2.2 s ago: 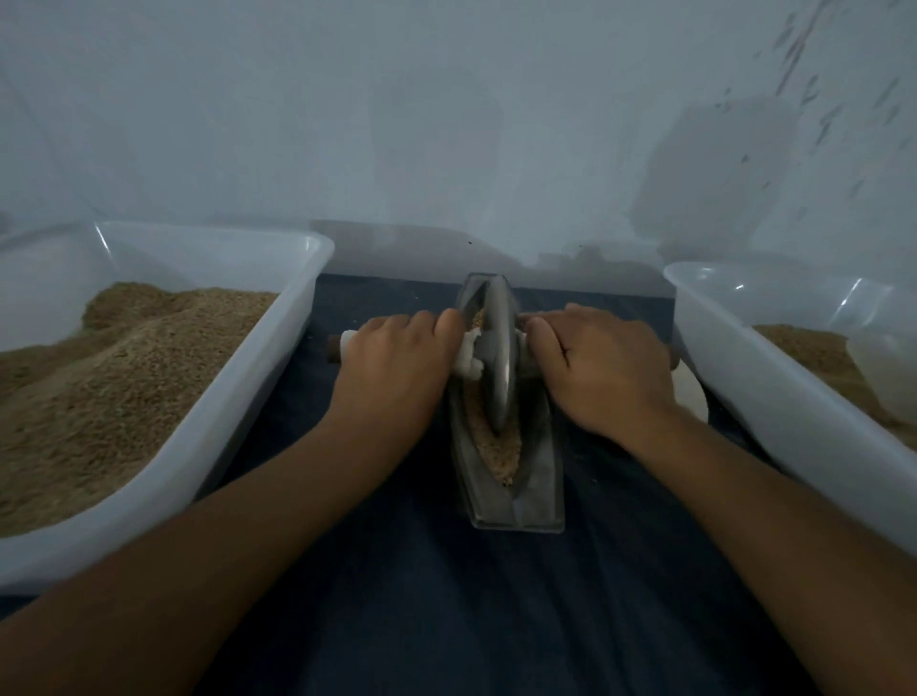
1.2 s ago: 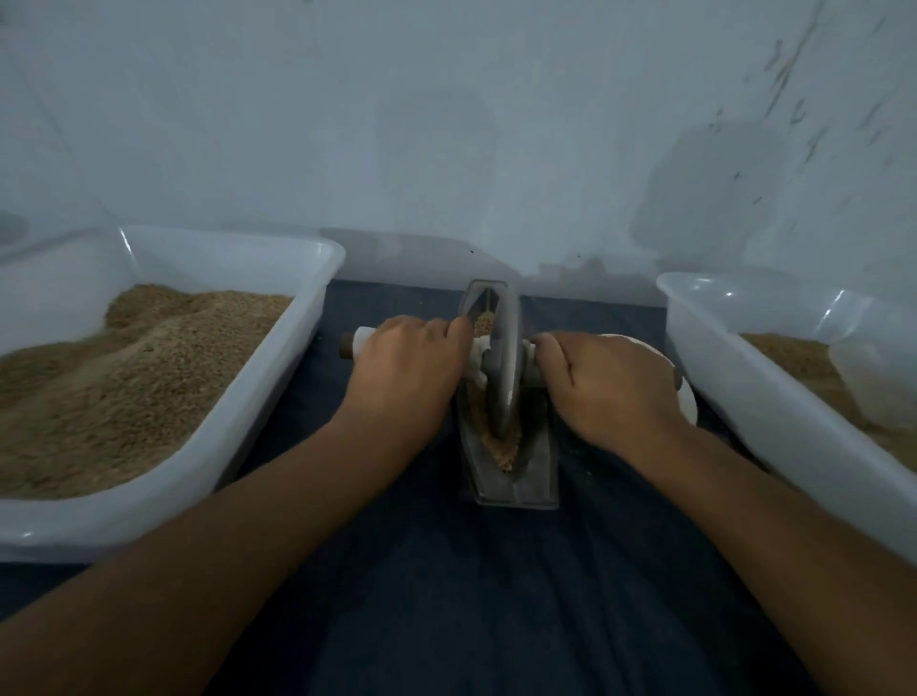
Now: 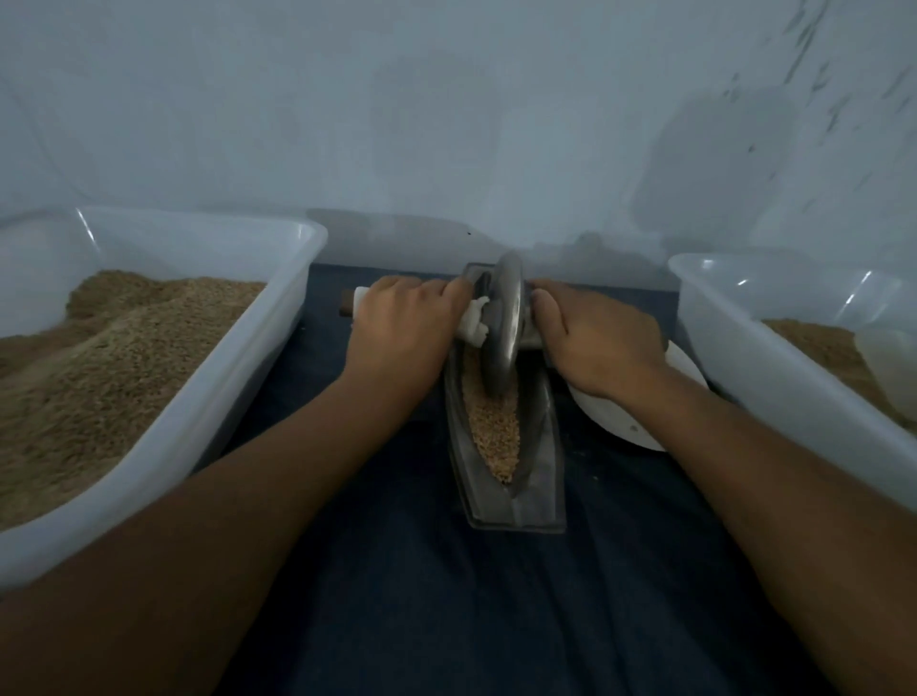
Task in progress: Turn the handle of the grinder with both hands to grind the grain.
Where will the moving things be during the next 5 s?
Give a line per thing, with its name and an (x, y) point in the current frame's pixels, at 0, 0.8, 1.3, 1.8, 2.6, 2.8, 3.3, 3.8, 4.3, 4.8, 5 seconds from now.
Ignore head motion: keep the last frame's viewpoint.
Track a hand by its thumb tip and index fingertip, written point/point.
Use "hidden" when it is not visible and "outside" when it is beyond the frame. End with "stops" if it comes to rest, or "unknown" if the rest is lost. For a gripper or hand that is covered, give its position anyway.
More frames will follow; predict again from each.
metal grinding wheel with axle handles: (504, 323) (498, 344) (491, 312) (501, 359) (503, 316) (505, 305) (506, 354) (503, 340) (500, 314) (504, 365) (520, 370)
left hand: (450, 313)/(455, 290) (430, 351)/(437, 316) (428, 314)/(436, 282) (412, 361)/(419, 341) (424, 305)/(429, 289) (429, 293)/(436, 283) (418, 346)/(427, 328) (412, 324)/(427, 307) (425, 299)/(431, 287) (406, 355)/(422, 335) (426, 354)/(443, 338)
right hand: (538, 290)/(527, 298) (542, 308)/(544, 341) (526, 271)/(527, 295) (550, 323)/(558, 367) (537, 280)/(532, 309) (536, 270)/(526, 292) (550, 319)/(530, 324) (545, 304)/(534, 326) (536, 281)/(534, 312) (559, 333)/(544, 353) (569, 343)/(551, 369)

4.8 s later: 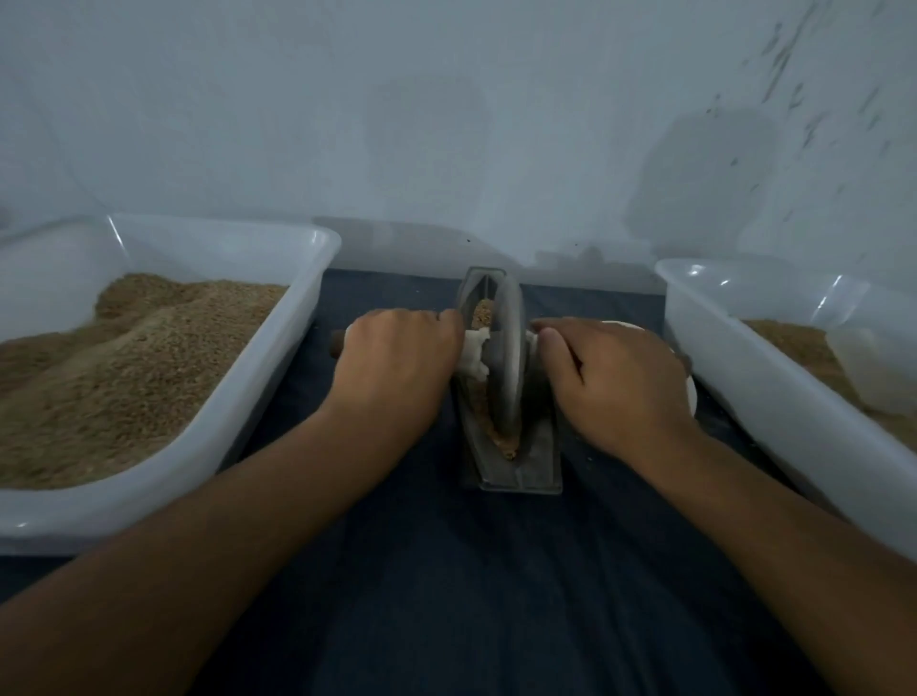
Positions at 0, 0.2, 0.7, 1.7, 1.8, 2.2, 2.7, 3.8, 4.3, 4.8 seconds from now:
metal grinding wheel with axle handles: (507, 356) (522, 360) (508, 312) (504, 353) (504, 345) (496, 305) (503, 336) (508, 304) (501, 345) (501, 335)
left hand: (419, 348)/(433, 330) (436, 346)/(452, 332) (440, 301)/(451, 280) (427, 357)/(450, 324) (432, 344)/(462, 310) (439, 303)/(460, 263) (426, 326)/(442, 305) (435, 288)/(449, 282) (425, 342)/(439, 322) (423, 325)/(437, 311)
right hand: (557, 326)/(544, 346) (566, 335)/(550, 361) (538, 285)/(540, 315) (554, 321)/(550, 358) (546, 309)/(552, 352) (529, 271)/(515, 275) (549, 302)/(548, 342) (543, 281)/(544, 313) (548, 311)/(529, 323) (544, 300)/(538, 334)

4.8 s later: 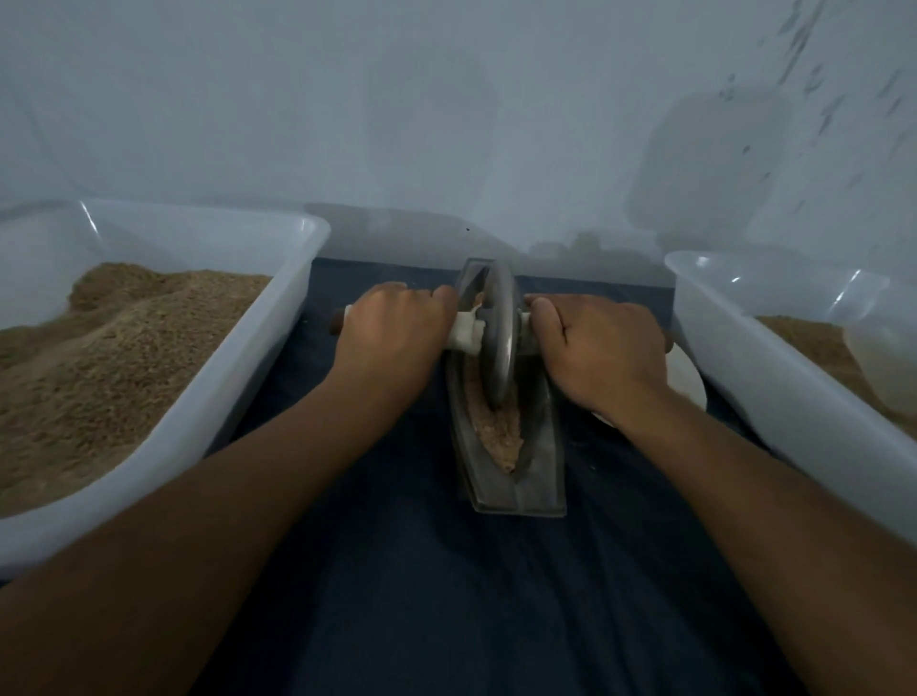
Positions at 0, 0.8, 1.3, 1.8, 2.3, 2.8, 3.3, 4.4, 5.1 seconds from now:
metal grinding wheel with axle handles: (500, 333) (505, 330) (504, 350) (501, 305) (505, 332) (505, 358) (505, 305) (521, 362) (504, 295)
left hand: (417, 322)/(431, 306) (430, 313)/(441, 303) (416, 343)/(433, 325) (428, 294)/(432, 288) (424, 318)/(435, 314) (411, 357)/(427, 339) (425, 288)/(435, 288) (421, 348)/(443, 331) (428, 285)/(434, 279)
right hand: (546, 296)/(540, 332) (551, 297)/(545, 329) (557, 316)/(542, 336) (543, 272)/(550, 314) (553, 296)/(560, 349) (564, 328)/(554, 352) (544, 274)/(535, 296) (578, 338)/(569, 379) (540, 268)/(529, 296)

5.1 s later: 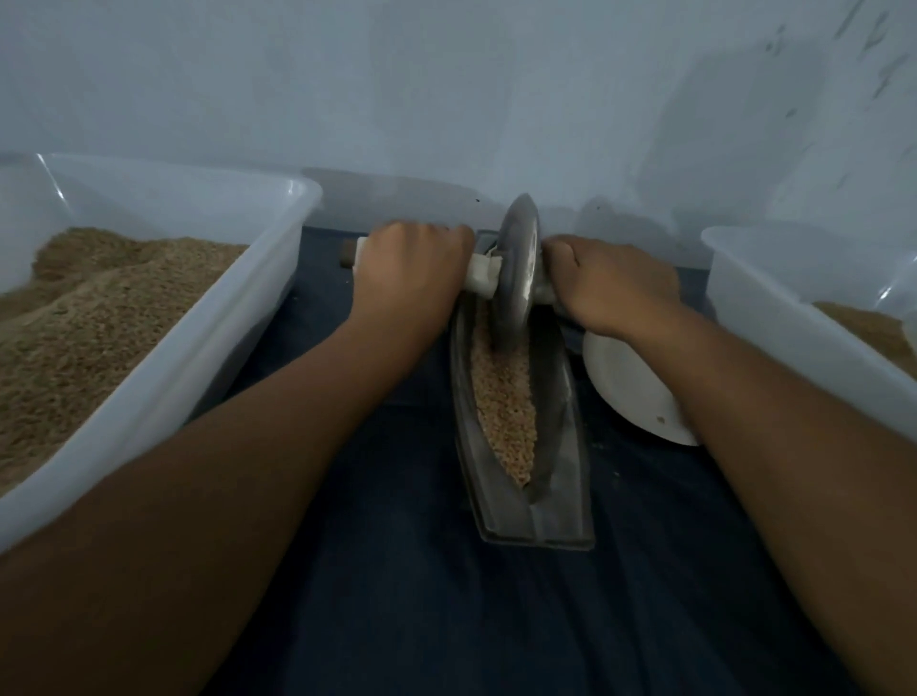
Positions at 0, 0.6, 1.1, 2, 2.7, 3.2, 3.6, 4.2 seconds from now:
metal grinding wheel with axle handles: (517, 273) (519, 327) (514, 324) (520, 315) (513, 315) (518, 281) (521, 335) (511, 307)
left hand: (431, 260)/(438, 252) (433, 310)/(439, 293) (410, 313)/(424, 295) (430, 295)/(437, 284) (416, 300)/(429, 289) (435, 267)/(441, 259) (425, 322)/(437, 309) (416, 297)/(428, 292)
right hand: (560, 243)/(545, 274) (583, 289)/(587, 348) (570, 279)/(568, 326) (576, 277)/(573, 330) (570, 273)/(556, 300) (563, 255)/(556, 289) (588, 294)/(576, 333) (568, 268)/(568, 313)

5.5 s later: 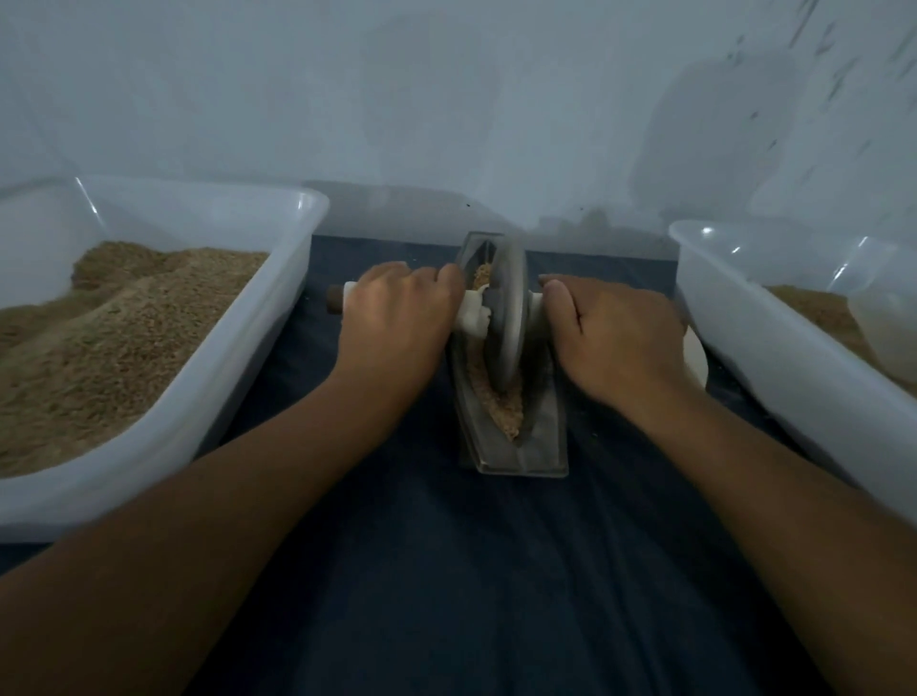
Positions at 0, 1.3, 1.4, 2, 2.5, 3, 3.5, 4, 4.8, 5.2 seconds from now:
metal grinding wheel with axle handles: (507, 314) (518, 322) (522, 326) (509, 323) (514, 326) (517, 327) (509, 317) (502, 281) (507, 294) (517, 323)
left hand: (419, 303)/(435, 302) (433, 314)/(447, 301) (438, 322)/(454, 298) (431, 324)/(429, 297) (428, 323)/(435, 296) (434, 325)/(438, 295) (454, 342)/(475, 281) (451, 232)/(430, 265) (455, 247)/(425, 296) (463, 273)/(416, 331)
right hand: (562, 279)/(556, 315) (576, 295)/(565, 329) (585, 297)/(572, 337) (555, 316)/(550, 307) (551, 334)/(548, 311) (566, 333)/(556, 314) (564, 286)/(560, 321) (540, 245)/(536, 267) (548, 258)/(538, 266) (570, 287)/(572, 340)

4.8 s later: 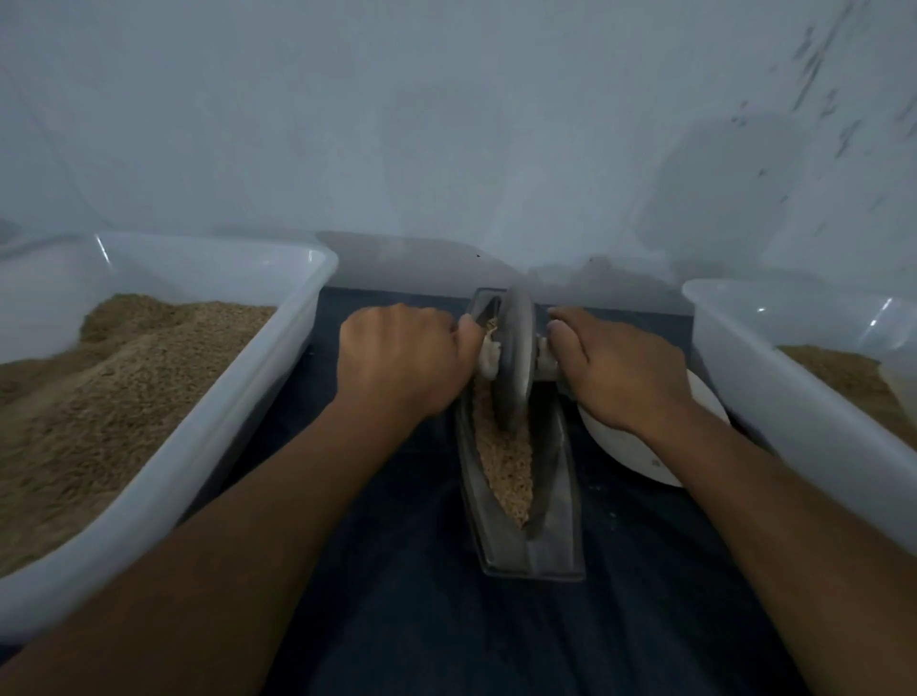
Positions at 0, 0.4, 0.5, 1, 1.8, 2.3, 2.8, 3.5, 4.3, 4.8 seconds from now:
metal grinding wheel with axle handles: (516, 357) (526, 394) (528, 399) (516, 365) (514, 369) (521, 392) (510, 335) (507, 372) (507, 346) (513, 350)
left hand: (462, 310)/(430, 359) (469, 343)/(418, 402) (469, 345)/(418, 410) (457, 320)/(435, 352) (465, 319)/(429, 376) (472, 338)/(432, 391) (468, 282)/(461, 279) (462, 330)/(427, 381) (462, 295)/(448, 322) (469, 302)/(443, 349)
right hand: (558, 321)/(548, 327) (582, 357)/(585, 409) (587, 366)/(591, 421) (563, 329)/(558, 357) (563, 335)/(580, 386) (581, 361)/(576, 408) (550, 301)/(536, 297) (564, 337)/(586, 394) (551, 306)/(552, 336) (560, 317)/(572, 367)

